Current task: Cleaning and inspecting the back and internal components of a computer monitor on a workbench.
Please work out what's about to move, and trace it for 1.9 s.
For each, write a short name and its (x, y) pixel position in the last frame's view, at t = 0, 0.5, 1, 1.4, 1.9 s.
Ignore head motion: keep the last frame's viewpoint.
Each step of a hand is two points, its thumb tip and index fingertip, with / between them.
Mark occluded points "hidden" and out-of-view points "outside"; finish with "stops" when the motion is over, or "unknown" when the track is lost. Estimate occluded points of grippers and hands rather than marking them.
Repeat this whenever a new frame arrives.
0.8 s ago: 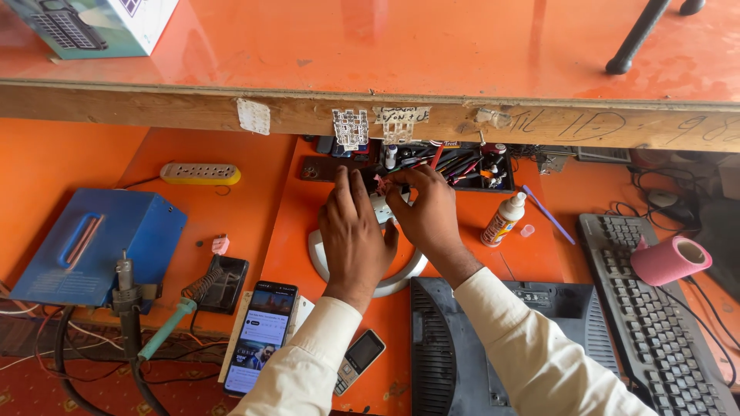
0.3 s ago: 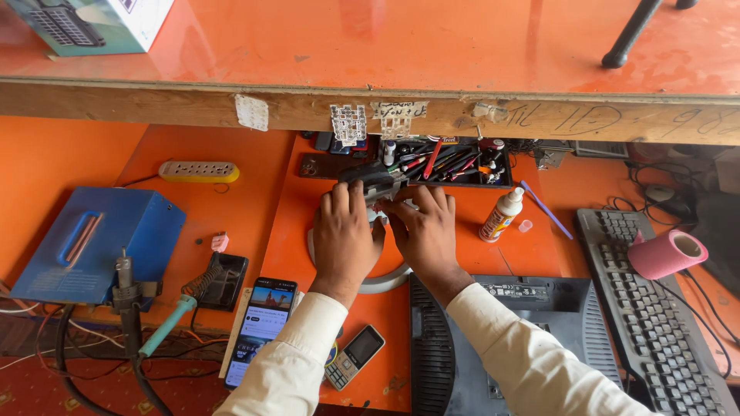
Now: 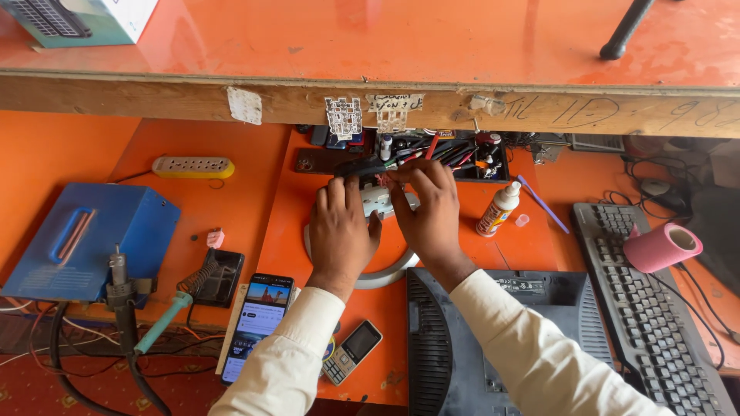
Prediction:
black smartphone with lit screen: (258, 328) (258, 328) (258, 324) (256, 329) (185, 393)
silver keypad phone: (351, 351) (351, 351) (351, 351) (348, 365) outside
small pink crumpled scrap: (385, 179) (382, 180) (389, 245) (393, 286) (393, 286)
left hand: (373, 217)/(353, 176) (331, 283)/(284, 237) (284, 351)/(225, 322) (280, 354)/(228, 324) (224, 407)/(154, 394)
right hand: (394, 185)/(393, 177) (395, 187)/(394, 177) (381, 308)/(372, 284) (380, 372)/(364, 342) outside/(290, 411)

